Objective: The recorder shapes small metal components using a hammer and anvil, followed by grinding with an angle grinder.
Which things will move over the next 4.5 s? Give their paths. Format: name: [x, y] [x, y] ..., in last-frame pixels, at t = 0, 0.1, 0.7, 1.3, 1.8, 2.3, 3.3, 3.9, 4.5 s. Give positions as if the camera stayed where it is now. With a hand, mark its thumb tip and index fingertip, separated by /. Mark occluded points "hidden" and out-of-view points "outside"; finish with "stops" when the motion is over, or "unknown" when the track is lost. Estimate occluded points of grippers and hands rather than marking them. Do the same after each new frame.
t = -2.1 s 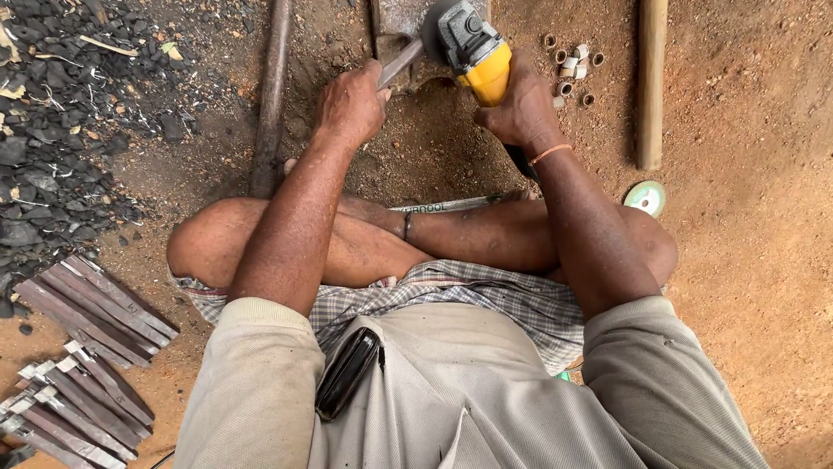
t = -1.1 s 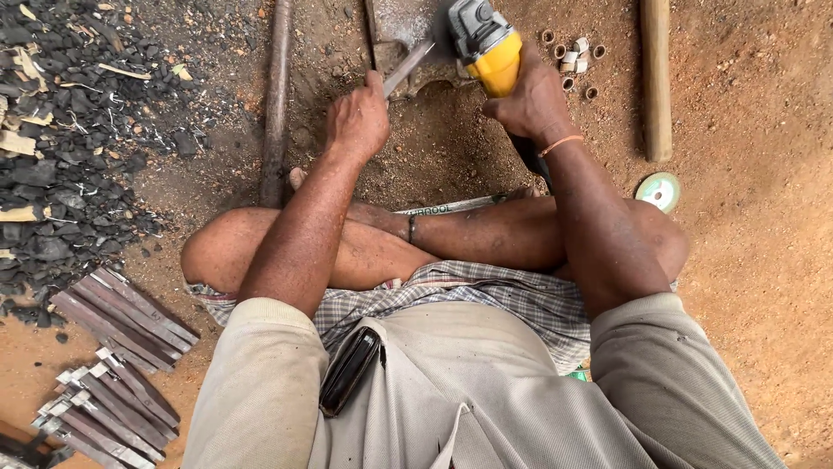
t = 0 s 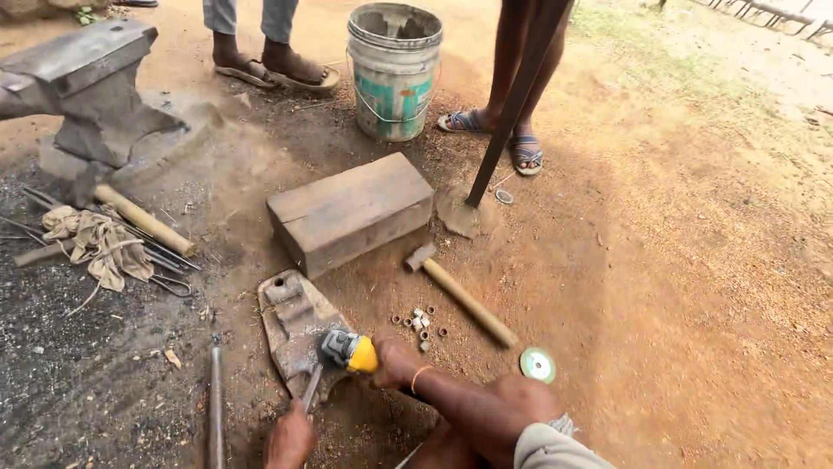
yellow angle grinder: [361, 353] [362, 358] [377, 345] [370, 354] stops
right hand: [377, 380]/[376, 351] [383, 382]/[380, 356] [384, 371]/[386, 337] stops

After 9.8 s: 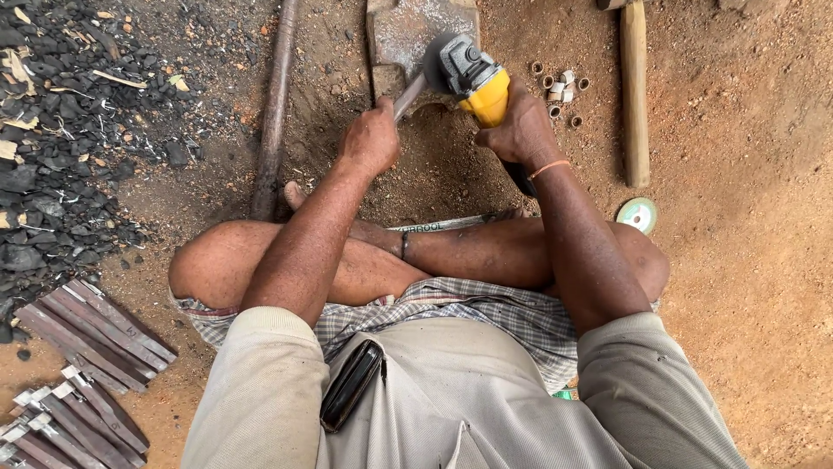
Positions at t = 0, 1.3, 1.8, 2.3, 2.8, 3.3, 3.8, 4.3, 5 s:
yellow angle grinder: [485, 95] [498, 96] [499, 110] [526, 71] [492, 95] [478, 99] [494, 91] [474, 104] [474, 103]
left hand: [386, 130]/[382, 111] [382, 122]/[379, 117] [384, 126]/[376, 118] [374, 122]/[366, 102] [367, 120]/[365, 107] [368, 121]/[370, 109] [373, 128]/[367, 111] stops
right hand: [485, 139]/[510, 87] [493, 141]/[516, 88] [489, 141]/[515, 99] [514, 107]/[542, 66] [487, 136]/[510, 90] [479, 140]/[502, 94] [490, 134]/[515, 90] [476, 145]/[499, 93] [476, 141]/[500, 91]

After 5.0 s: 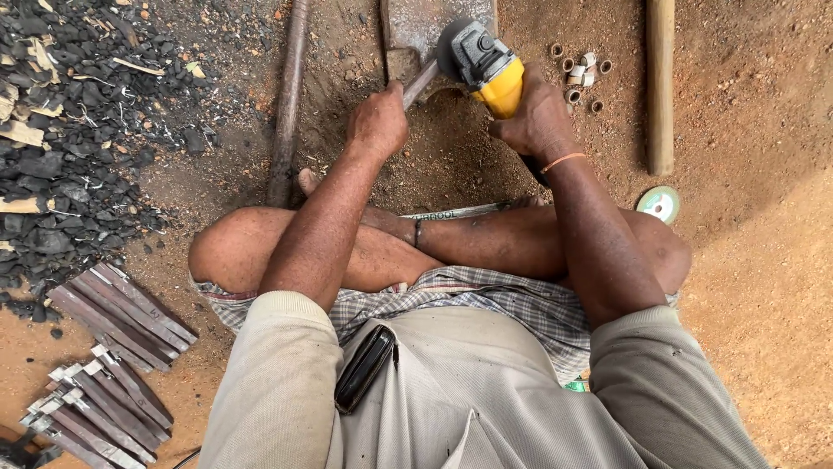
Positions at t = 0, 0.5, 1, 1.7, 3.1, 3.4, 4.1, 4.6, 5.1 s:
yellow angle grinder: [500, 85] [508, 73] [495, 86] [498, 82] [511, 71] [512, 73] [496, 81] [501, 79] [502, 75]
left hand: [394, 117]/[393, 97] [395, 120]/[393, 96] [401, 119]/[395, 101] [402, 120]/[395, 101] [394, 103]/[387, 98] [394, 103]/[388, 100] [405, 109]/[395, 96] [412, 121]/[400, 105] [414, 121]/[399, 110]

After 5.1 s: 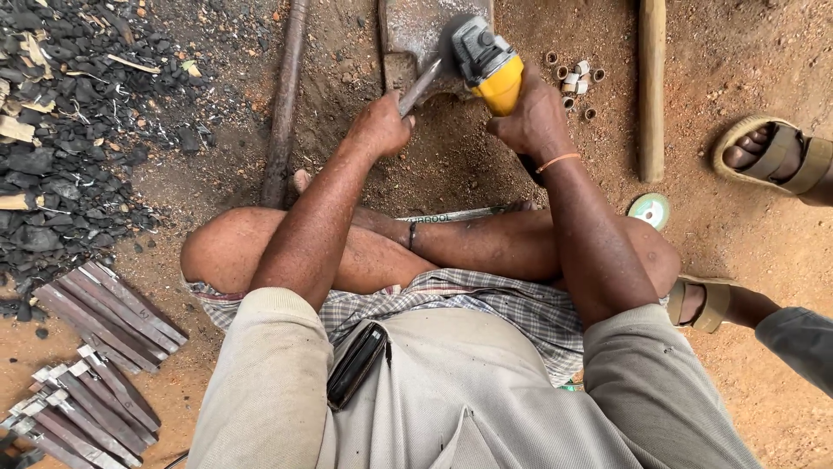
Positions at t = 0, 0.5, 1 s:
left hand: [412, 125]/[396, 114] [400, 121]/[395, 101] [394, 118]/[391, 98]

